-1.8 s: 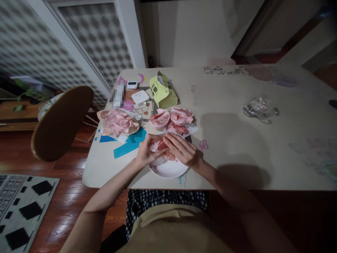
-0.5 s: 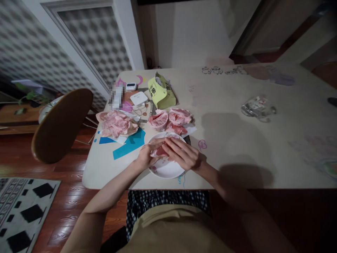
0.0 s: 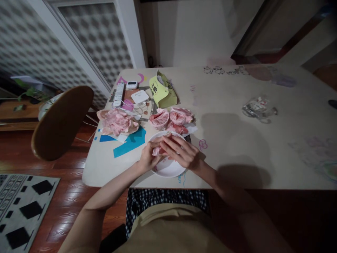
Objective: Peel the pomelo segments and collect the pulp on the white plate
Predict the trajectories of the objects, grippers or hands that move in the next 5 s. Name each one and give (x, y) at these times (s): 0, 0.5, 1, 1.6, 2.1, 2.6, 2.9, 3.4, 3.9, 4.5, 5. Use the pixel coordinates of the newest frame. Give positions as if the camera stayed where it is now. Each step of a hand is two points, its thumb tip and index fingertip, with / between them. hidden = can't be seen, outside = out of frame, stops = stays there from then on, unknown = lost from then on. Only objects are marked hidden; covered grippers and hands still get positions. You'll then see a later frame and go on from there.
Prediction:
pink pomelo segment with membrane: (159, 150) (159, 152) (159, 152) (161, 149) (162, 147) (162, 153) (163, 156) (163, 158) (166, 157) (167, 154) (167, 150)
left hand: (168, 156)/(163, 147) (167, 157)/(163, 148) (164, 155)/(166, 151) (166, 154)/(167, 142) (164, 151)/(168, 140) (166, 161)/(169, 144) (167, 164)/(168, 149) (166, 165)/(164, 152) (169, 164)/(170, 155) (166, 157)/(168, 149) (166, 153)/(166, 141)
right hand: (165, 150)/(159, 144) (168, 151)/(160, 147) (169, 154)/(162, 151) (169, 150)/(163, 145) (171, 149)/(164, 142) (169, 154)/(162, 150) (173, 158)/(165, 154) (170, 158)/(164, 153) (173, 160)/(166, 154) (171, 153)/(166, 148) (169, 148)/(169, 141)

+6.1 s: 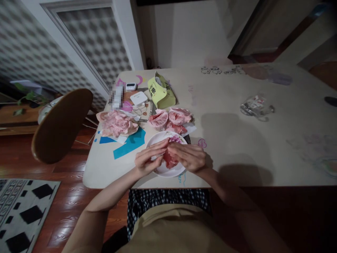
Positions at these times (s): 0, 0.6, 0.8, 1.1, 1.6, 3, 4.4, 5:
pink pomelo segment with membrane: (168, 156) (165, 148) (166, 149) (166, 149) (166, 148) (165, 147) (162, 144) (157, 140)
left hand: (163, 157)/(166, 150) (166, 158)/(161, 149) (167, 156)/(166, 146) (163, 155)/(168, 150) (161, 151)/(164, 146) (161, 146)/(162, 143) (156, 147)/(163, 140) (153, 141)/(159, 138)
right hand: (175, 155)/(170, 150) (168, 149)/(169, 143) (169, 148)/(169, 142) (173, 152)/(171, 145) (170, 147)/(168, 139) (173, 145)/(167, 137) (179, 142)/(170, 136) (177, 140)/(172, 135)

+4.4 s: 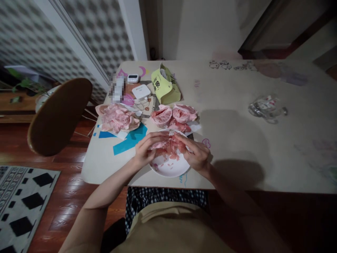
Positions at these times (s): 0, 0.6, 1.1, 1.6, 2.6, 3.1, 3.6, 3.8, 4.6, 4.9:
pink pomelo segment with membrane: (166, 144) (160, 139) (163, 143) (151, 133) (153, 132) (155, 135) stops
small chunk of pink pomelo pulp: hidden (178, 139) (174, 143) (183, 136) (181, 142) (179, 145) (181, 146) (175, 145) (173, 143) (169, 136)
left hand: (159, 146)/(166, 139) (156, 139)/(162, 137) (160, 148)/(166, 142) (146, 140)/(152, 139) (156, 136)/(159, 127) (172, 149)/(177, 132) (174, 145)/(176, 136) (174, 145)/(174, 136) (170, 143)/(173, 136) (166, 137)/(169, 130)
right hand: (183, 142)/(174, 135) (181, 139)/(176, 133) (178, 147)/(171, 139) (183, 136)/(178, 131) (181, 140)/(174, 138) (179, 143)/(173, 141) (186, 141)/(177, 138) (179, 144)/(175, 140) (180, 146)/(175, 144) (179, 143)/(174, 140)

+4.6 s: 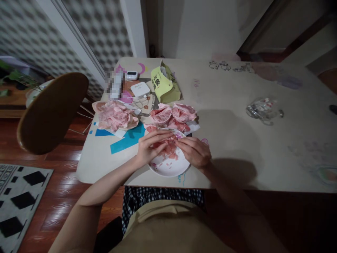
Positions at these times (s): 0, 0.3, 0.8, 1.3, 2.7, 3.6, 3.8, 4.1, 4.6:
small chunk of pink pomelo pulp: (173, 143) (169, 136) (169, 137) (169, 139) (172, 145) stops
left hand: (169, 143)/(173, 135) (165, 136)/(169, 129) (164, 137)/(168, 130) (166, 138)/(168, 132) (168, 149)/(176, 141) (166, 146)/(175, 140) (167, 144)/(174, 137) (167, 145)/(171, 136) (168, 146)/(174, 140)
right hand: (180, 146)/(175, 143) (178, 143)/(174, 140) (178, 139)/(169, 136) (178, 141)/(172, 140) (176, 147)/(171, 148) (172, 145)/(170, 146) (174, 144)/(172, 145) (171, 146)/(171, 144) (176, 144)/(175, 145)

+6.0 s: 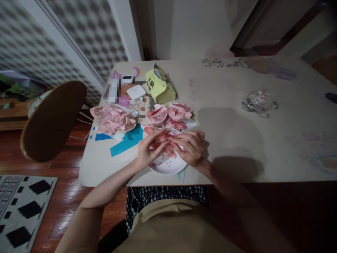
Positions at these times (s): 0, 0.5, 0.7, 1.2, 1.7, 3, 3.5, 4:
small chunk of pink pomelo pulp: (167, 140) (169, 142) (169, 143) (168, 144) (168, 145) (171, 148) stops
left hand: (167, 143)/(166, 130) (165, 146)/(171, 134) (164, 144)/(170, 137) (165, 145)/(168, 140) (167, 144)/(170, 142) (171, 153)/(172, 147) (171, 163)/(170, 159) (170, 161)/(167, 160)
right hand: (173, 141)/(170, 141) (173, 142)/(169, 143) (171, 143)/(169, 144) (170, 143)/(169, 144) (173, 140)/(170, 145) (172, 152)/(170, 150) (173, 160)/(171, 162) (175, 163)/(170, 164)

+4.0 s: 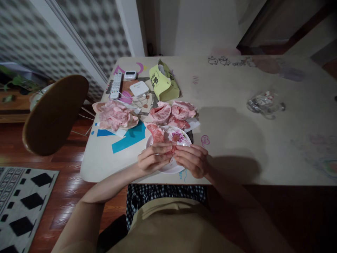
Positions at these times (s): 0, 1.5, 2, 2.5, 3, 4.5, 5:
small chunk of pink pomelo pulp: (174, 149) (170, 139) (171, 139) (171, 140) (170, 142) (174, 144) (174, 144)
left hand: (172, 160)/(170, 159) (166, 143)/(164, 142) (168, 143)/(166, 141) (167, 144)/(163, 134) (170, 146)/(168, 138) (172, 154)/(172, 151) (173, 150)/(170, 150)
right hand: (178, 162)/(173, 163) (189, 126)/(188, 127) (186, 122)/(184, 122) (177, 140)/(175, 141) (174, 144)/(170, 145) (172, 151)/(172, 151) (174, 148)/(173, 149)

